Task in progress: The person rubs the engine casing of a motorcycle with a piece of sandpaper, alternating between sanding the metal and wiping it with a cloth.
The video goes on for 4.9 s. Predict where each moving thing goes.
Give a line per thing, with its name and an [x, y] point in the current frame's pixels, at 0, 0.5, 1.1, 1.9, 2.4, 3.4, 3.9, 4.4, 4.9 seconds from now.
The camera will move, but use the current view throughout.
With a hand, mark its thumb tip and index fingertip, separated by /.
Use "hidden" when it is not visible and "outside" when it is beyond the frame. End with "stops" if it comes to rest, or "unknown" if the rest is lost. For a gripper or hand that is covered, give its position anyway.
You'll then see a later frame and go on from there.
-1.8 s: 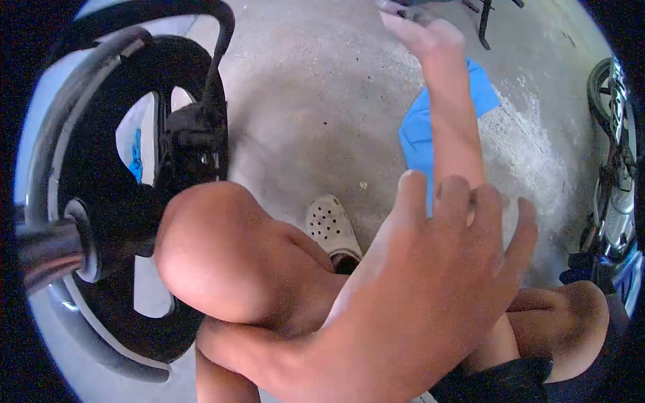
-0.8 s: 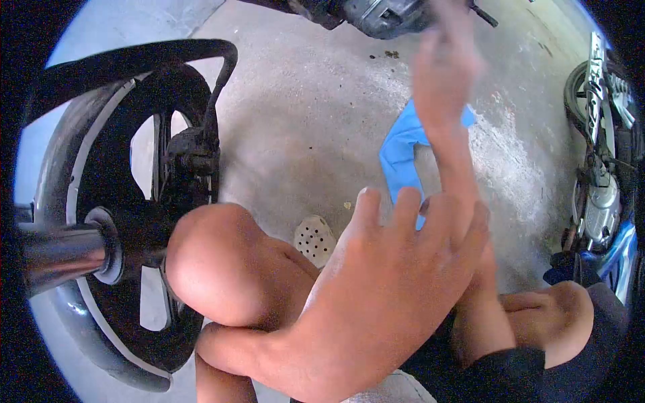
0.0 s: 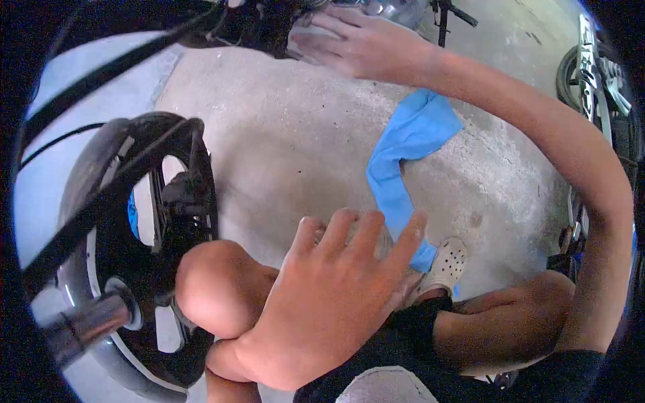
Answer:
worn gray-purple sandpaper: [307, 40] [310, 37] [308, 34] [314, 37] [316, 41] [309, 39] [319, 40] [316, 33] [419, 104]
left hand: [402, 287]/[419, 221] [389, 274]/[404, 203] [393, 285]/[416, 207] [392, 286]/[415, 209] [392, 283]/[415, 199] [392, 277]/[422, 194] [383, 269]/[417, 191] [390, 273]/[423, 191] [401, 229]/[382, 106]
right hand: [341, 58]/[308, 46] [333, 65]/[304, 43] [332, 68]/[310, 40] [336, 70]/[307, 42] [336, 76]/[305, 48] [333, 77]/[301, 51] [334, 82]/[308, 55] [337, 73]/[307, 45] [428, 77]/[400, 80]

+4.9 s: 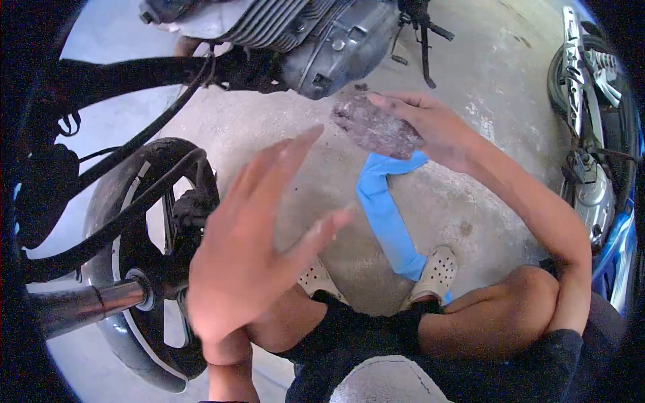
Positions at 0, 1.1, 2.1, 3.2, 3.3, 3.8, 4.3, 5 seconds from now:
worn gray-purple sandpaper: [375, 125] [295, 108] [300, 106] [303, 103] [303, 107] [295, 135] [288, 121] [296, 105]
left hand: [334, 226]/[313, 137] [272, 102]/[296, 88] [297, 101]/[308, 96] [295, 94]/[310, 87] [290, 104]/[306, 94] [270, 141]/[291, 117] [267, 121]/[282, 110] [276, 98]/[293, 84]
right hand: [378, 101]/[359, 106] [420, 134]/[411, 137] [415, 130]/[406, 135] [415, 123]/[405, 127] [411, 125]/[404, 128] [424, 137]/[417, 139] [427, 146]/[419, 150] [424, 148]/[416, 155]

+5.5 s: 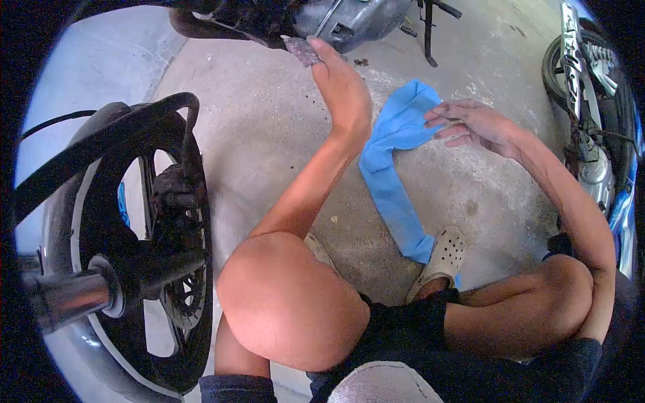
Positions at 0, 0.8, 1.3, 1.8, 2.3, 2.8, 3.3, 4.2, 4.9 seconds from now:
worn gray-purple sandpaper: [302, 50] [320, 46] [328, 47] [335, 42] [334, 47] [336, 50] [334, 53] [326, 50] [362, 96]
left hand: [310, 36]/[340, 65] outside/[332, 8] [332, 35]/[338, 32] [340, 31]/[343, 35] [354, 38]/[353, 35] [363, 40]/[365, 40] [365, 32]/[362, 29] [359, 24]/[350, 35] [374, 123]/[374, 91]
right hand: [443, 109]/[428, 119] [444, 100]/[431, 109] [444, 100]/[431, 110] [441, 93]/[426, 102] [441, 93]/[428, 102] [443, 93]/[429, 102] [449, 96]/[434, 102] [448, 94]/[435, 102] [429, 82]/[404, 95]

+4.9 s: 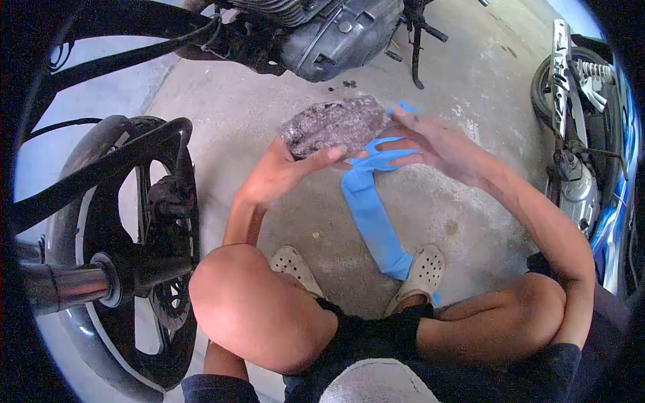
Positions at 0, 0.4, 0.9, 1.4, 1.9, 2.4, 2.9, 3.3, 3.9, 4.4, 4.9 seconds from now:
worn gray-purple sandpaper: [335, 126] [348, 126] [380, 137] [332, 135] [298, 94] [303, 91] [297, 90] [300, 94] [310, 96] stops
left hand: [343, 151]/[347, 120] [318, 141]/[317, 123] [363, 170]/[342, 122] [331, 157]/[321, 119] [308, 77]/[300, 84] [315, 80]/[305, 83] [308, 81]/[298, 83] [308, 79]/[301, 82] [305, 81]/[309, 75] [312, 84]/[312, 87] [309, 77]/[311, 80]
right hand: [397, 112]/[378, 122] [384, 110]/[367, 115] [389, 129]/[377, 135] [331, 121]/[325, 127] [364, 98]/[354, 99] [347, 85]/[334, 52] [315, 92]/[315, 25] [318, 91]/[315, 26] unknown

